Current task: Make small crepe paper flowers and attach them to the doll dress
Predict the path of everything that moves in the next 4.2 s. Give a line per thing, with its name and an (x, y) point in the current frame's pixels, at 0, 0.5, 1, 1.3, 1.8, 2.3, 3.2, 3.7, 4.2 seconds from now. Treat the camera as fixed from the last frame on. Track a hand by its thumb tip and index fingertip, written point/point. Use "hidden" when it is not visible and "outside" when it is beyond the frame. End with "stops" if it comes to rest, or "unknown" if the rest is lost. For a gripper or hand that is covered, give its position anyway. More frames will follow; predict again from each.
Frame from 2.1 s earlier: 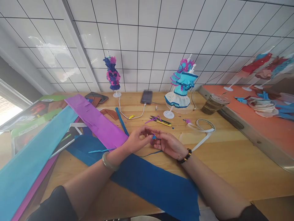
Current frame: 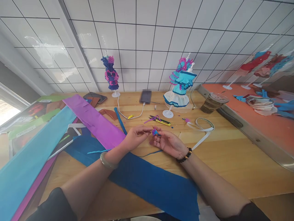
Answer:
small blue and pink crepe paper flower: (155, 132) (152, 133) (151, 137) (152, 136) (152, 132) (153, 134) (151, 134) (151, 133) (150, 136)
left hand: (150, 134)/(155, 131) (154, 139)/(152, 122) (154, 140)/(157, 137) (152, 139)/(156, 136) (151, 134)/(151, 133) (151, 136)/(153, 134) (150, 137)/(151, 128) (148, 134)/(150, 126) (154, 142)/(156, 134)
right hand: (158, 133)/(155, 127) (156, 134)/(153, 129) (155, 137)/(153, 132) (156, 137)/(154, 131) (154, 134)/(153, 126) (154, 137)/(150, 132) (155, 137)/(152, 137) (155, 136)/(152, 137) (154, 139)/(151, 139)

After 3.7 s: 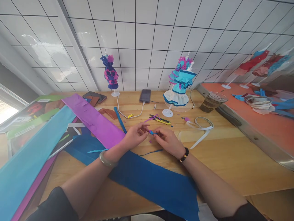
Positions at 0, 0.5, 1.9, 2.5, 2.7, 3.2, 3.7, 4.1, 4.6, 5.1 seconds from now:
small blue and pink crepe paper flower: (151, 132) (150, 135) (151, 136) (150, 128) (149, 127) (145, 123) (146, 124) (145, 122) (147, 124) (147, 121)
roll of white double-sided tape: (204, 123) (204, 123) (204, 123) (204, 123) (204, 123) (204, 123) (201, 123) (188, 120) (159, 116) (161, 125)
loose white tape strip: (197, 143) (197, 143) (197, 143) (203, 137) (169, 129) (162, 155) (162, 155) (162, 155) (162, 155) hidden
left hand: (148, 133)/(150, 125) (154, 141)/(156, 133) (149, 137)/(151, 137) (147, 130)/(147, 129) (147, 129)/(147, 128) (145, 125)/(145, 125) (145, 126)/(145, 126) (145, 125)/(145, 125) (146, 126)/(146, 126) (146, 124)/(145, 124)
right hand: (155, 135)/(152, 136) (154, 137)/(151, 138) (154, 138)/(152, 137) (180, 131)/(178, 127) (168, 129)/(165, 123) (173, 122)/(168, 121) (198, 127)/(197, 129) (188, 134)/(184, 131) (161, 129)/(156, 127) (157, 130)/(159, 128)

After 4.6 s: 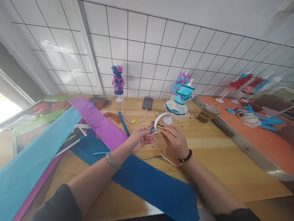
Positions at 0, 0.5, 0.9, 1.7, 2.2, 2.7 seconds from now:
roll of white double-sided tape: (164, 122) (164, 131) (163, 131) (163, 134) stops
right hand: (164, 135)/(160, 132) (160, 136)/(161, 134) (162, 141)/(158, 137) (162, 136)/(158, 134) stops

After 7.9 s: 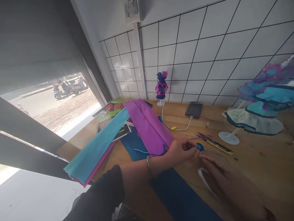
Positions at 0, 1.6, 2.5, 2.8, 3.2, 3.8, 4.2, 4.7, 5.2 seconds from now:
small blue and pink crepe paper flower: (200, 147) (205, 157) (200, 148) (202, 148) stops
roll of white double-sided tape: (214, 161) (214, 159) (215, 159) (215, 169) (213, 161) (218, 161) (218, 161) (217, 162) (215, 161)
left hand: (198, 150)/(199, 149) (204, 163)/(206, 156) (198, 152)/(200, 150) (196, 150)/(201, 149) (196, 151)/(201, 152) (198, 153)/(203, 153) stops

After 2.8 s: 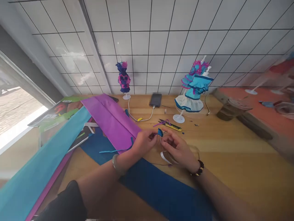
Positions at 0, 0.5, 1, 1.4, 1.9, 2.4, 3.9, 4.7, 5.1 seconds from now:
roll of white double-sided tape: (169, 147) (167, 141) (170, 141) (170, 140) (170, 141) (169, 141) (169, 143) stops
left hand: (156, 136)/(160, 134) (157, 137)/(160, 136) (158, 138)/(161, 136) (158, 139)/(161, 137) (157, 138)/(160, 137) (158, 139)/(161, 137) (159, 140)/(161, 138) (159, 141)/(160, 141) (159, 141)/(160, 140)
right hand: (163, 142)/(161, 129) (164, 141)/(164, 125) (166, 139)/(169, 122) (167, 139)/(172, 120) (166, 139)/(174, 120) (165, 139)/(170, 122) stops

